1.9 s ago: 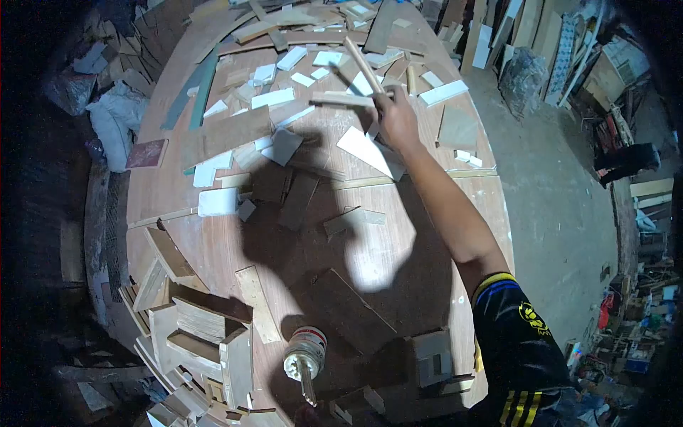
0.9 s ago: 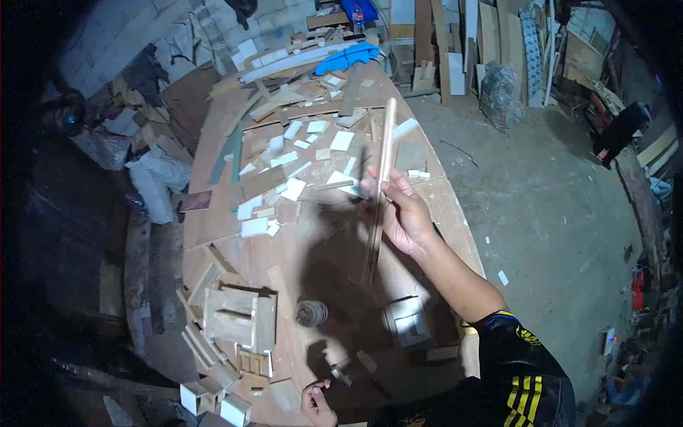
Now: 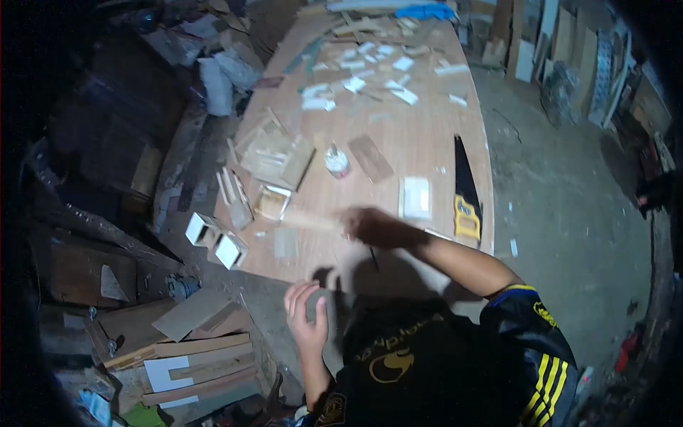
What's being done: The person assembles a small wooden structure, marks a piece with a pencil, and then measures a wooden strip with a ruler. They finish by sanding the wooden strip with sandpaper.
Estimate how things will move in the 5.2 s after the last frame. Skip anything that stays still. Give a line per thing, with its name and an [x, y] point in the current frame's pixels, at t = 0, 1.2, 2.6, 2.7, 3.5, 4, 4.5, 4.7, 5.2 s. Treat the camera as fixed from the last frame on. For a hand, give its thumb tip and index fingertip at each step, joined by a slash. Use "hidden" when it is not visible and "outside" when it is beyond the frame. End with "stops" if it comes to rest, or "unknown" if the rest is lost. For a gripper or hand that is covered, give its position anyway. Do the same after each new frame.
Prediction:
long wooden strip: [326, 223] [265, 319] [303, 361] [303, 364] [273, 297] [293, 270] [306, 275] [301, 278] [314, 296]
sanding block: [438, 235] [438, 235] [438, 235] [438, 235] [433, 238] [326, 268] [363, 260] [347, 260] [344, 282]
left hand: [322, 298]/[314, 287] [257, 328]/[270, 328] [293, 364]/[308, 354] [290, 361]/[305, 353] [268, 296]/[276, 305] [291, 275]/[298, 269] [300, 275]/[314, 268] [299, 285]/[310, 267] [323, 308]/[326, 286]
right hand: [351, 230]/[337, 223] [433, 286]/[433, 282] [389, 298]/[385, 289] [386, 295]/[381, 286] [423, 248]/[425, 231] [306, 292]/[313, 263] [334, 272]/[379, 215] [320, 279]/[351, 225] [328, 308]/[335, 261]

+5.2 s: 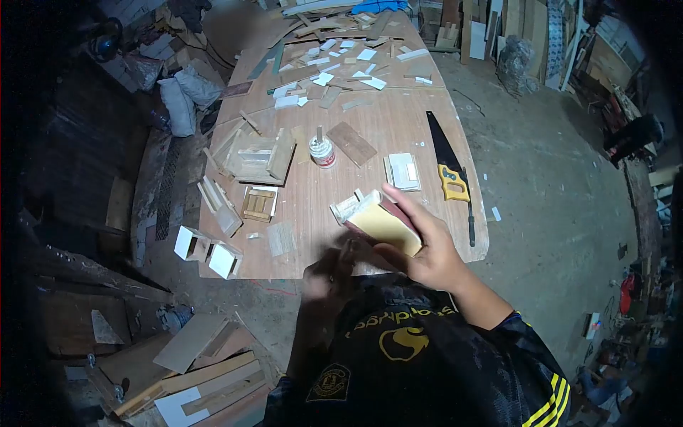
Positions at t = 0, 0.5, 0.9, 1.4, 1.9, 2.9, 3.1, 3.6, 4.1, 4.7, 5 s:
long wooden strip: [346, 259] [379, 266] [413, 277] [460, 287] [450, 284] [433, 279] [431, 280] [436, 273] [467, 277] [459, 297] [455, 293]
sanding block: [384, 224] [415, 242] [484, 209] [448, 229] [466, 255] [436, 235] stops
hacksaw blade with wrapped handle: [470, 210] [470, 210] [470, 210] [470, 210] [470, 210] [471, 204] [481, 200] [518, 214] [435, 280] [426, 292] [441, 296]
left hand: [357, 271]/[358, 244] [385, 268]/[379, 262] [415, 280]/[409, 278] [463, 286]/[451, 297] [456, 285]/[442, 291] [433, 283]/[431, 282] [426, 279]/[437, 275] [431, 276]/[437, 270] [466, 280]/[463, 268] [472, 294]/[458, 291] [476, 300]/[454, 300]
right hand: [376, 254]/[380, 196] [425, 267]/[425, 223] [492, 235]/[491, 181] [465, 252]/[454, 217] [488, 272]/[486, 249] [474, 230]/[480, 223] [490, 221]/[491, 216] [527, 236]/[529, 230] [521, 284]/[513, 264] [524, 287]/[510, 271] [528, 291]/[517, 271]

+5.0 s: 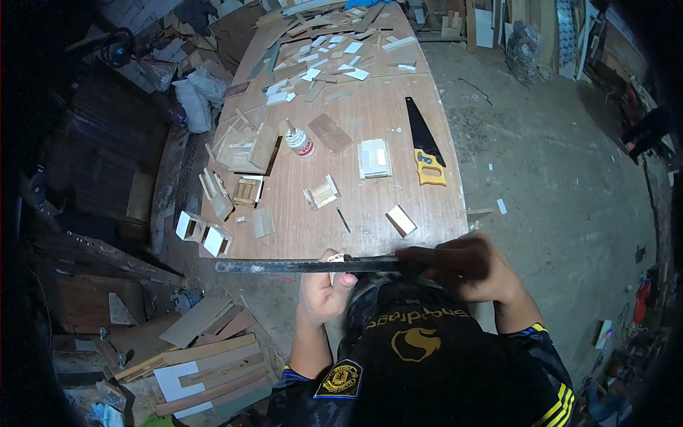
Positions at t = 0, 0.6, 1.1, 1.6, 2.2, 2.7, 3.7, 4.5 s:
long wooden strip: [336, 266] [356, 268] [356, 263] [365, 256] [371, 251] [368, 258] [342, 265] [342, 256]
hacksaw blade with wrapped handle: [318, 266] [317, 267] [312, 258] [321, 252] [327, 249] [327, 252] [327, 277] [326, 263]
left hand: [354, 276]/[344, 276] [376, 275]/[361, 273] [374, 265]/[361, 267] [376, 256]/[365, 261] [394, 255]/[378, 252] [388, 267]/[370, 262] [338, 285]/[349, 287] [337, 276]/[352, 279]
right hand: [438, 280]/[413, 251] [447, 279]/[433, 241] [436, 263]/[410, 240] [435, 249]/[415, 232] [431, 254]/[411, 231] [430, 259]/[410, 233] [449, 269]/[429, 253] [441, 261]/[419, 236]

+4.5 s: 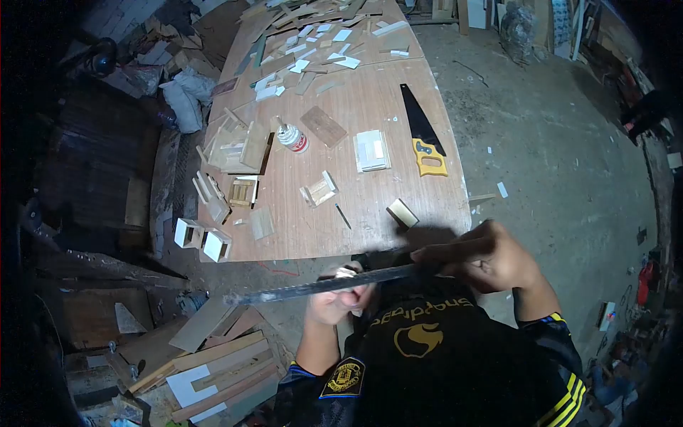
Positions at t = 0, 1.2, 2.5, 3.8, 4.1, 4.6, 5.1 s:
long wooden strip: [346, 274] [371, 279] [364, 278] [362, 257] [362, 257] [343, 271] [346, 279]
hacksaw blade with wrapped handle: [329, 285] [325, 299] [323, 292] [324, 247] [318, 238] [331, 256] [336, 261]
left hand: [342, 298]/[357, 296] [368, 295]/[370, 294] [368, 292]/[371, 294] [368, 260]/[370, 262] [370, 251]/[370, 248] [350, 266]/[354, 264] [349, 267]/[353, 272]
right hand: [449, 276]/[426, 251] [435, 284]/[412, 264] [432, 280]/[408, 267] [423, 266]/[403, 246] [424, 258]/[404, 240] [452, 269]/[430, 253] [458, 279]/[437, 257]

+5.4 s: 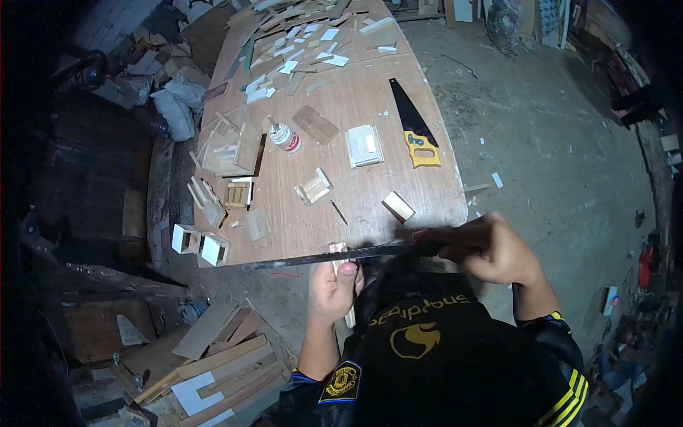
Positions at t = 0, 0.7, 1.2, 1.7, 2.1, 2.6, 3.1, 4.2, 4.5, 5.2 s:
long wooden strip: [343, 269] [355, 262] [341, 265] [340, 264] [318, 271] [301, 275] [267, 280] [212, 287] [216, 280] [234, 299]
hacksaw blade with wrapped handle: [336, 256] [324, 252] [327, 248] [354, 224] [306, 228] [280, 259] [250, 260] [221, 259] [193, 253] [215, 290]
left hand: [351, 264]/[354, 264] [368, 258]/[364, 259] [350, 255]/[353, 252] [347, 254]/[351, 254] [299, 255]/[309, 221] [268, 260]/[281, 251] [239, 259]/[257, 260] [196, 264]/[217, 238] [186, 271]/[220, 249] [218, 308]/[249, 278]
right hand: [461, 260]/[431, 238] [457, 254]/[434, 231] [451, 249]/[426, 231] [450, 244]/[422, 213] [425, 263]/[394, 229] [378, 284]/[327, 257] [338, 300]/[292, 281] [256, 294]/[237, 262] [256, 303]/[236, 270] [295, 328]/[275, 306]

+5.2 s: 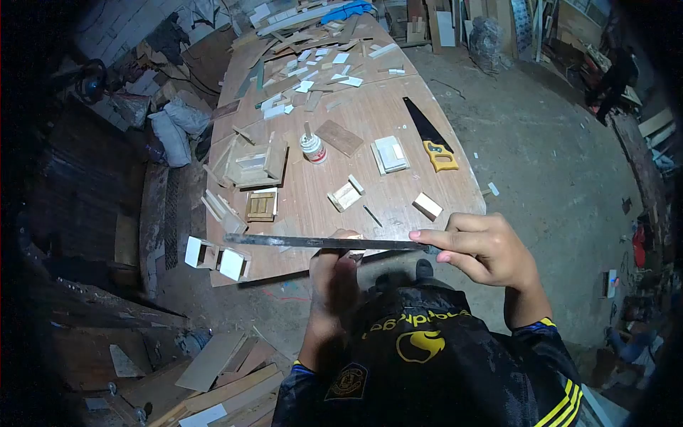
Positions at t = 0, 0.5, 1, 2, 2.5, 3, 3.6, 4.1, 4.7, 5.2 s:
long wooden strip: [350, 256] [384, 239] [400, 217] [457, 195] [474, 194] [479, 201] [467, 201] [467, 200] [454, 193] [460, 194]
hacksaw blade with wrapped handle: [333, 243] [378, 240] [396, 212] [445, 194] [472, 188] [475, 194] [471, 193] [471, 191] [467, 182] [473, 181]
left hand: [344, 260]/[355, 239] [388, 241]/[387, 235] [403, 214]/[400, 219] [470, 191]/[457, 199] [483, 190]/[469, 199] [493, 199]/[475, 205] [479, 195]/[465, 205] [481, 200]/[466, 204] [467, 191]/[454, 198] [470, 192]/[462, 201]
right hand: [440, 258]/[422, 238] [476, 240]/[461, 226] [509, 215]/[480, 196] [531, 199]/[523, 178] [528, 190]/[523, 172] [527, 197]/[520, 178] [531, 196]/[522, 178] [524, 192]/[515, 174] [522, 187]/[514, 167] [521, 184]/[513, 167]

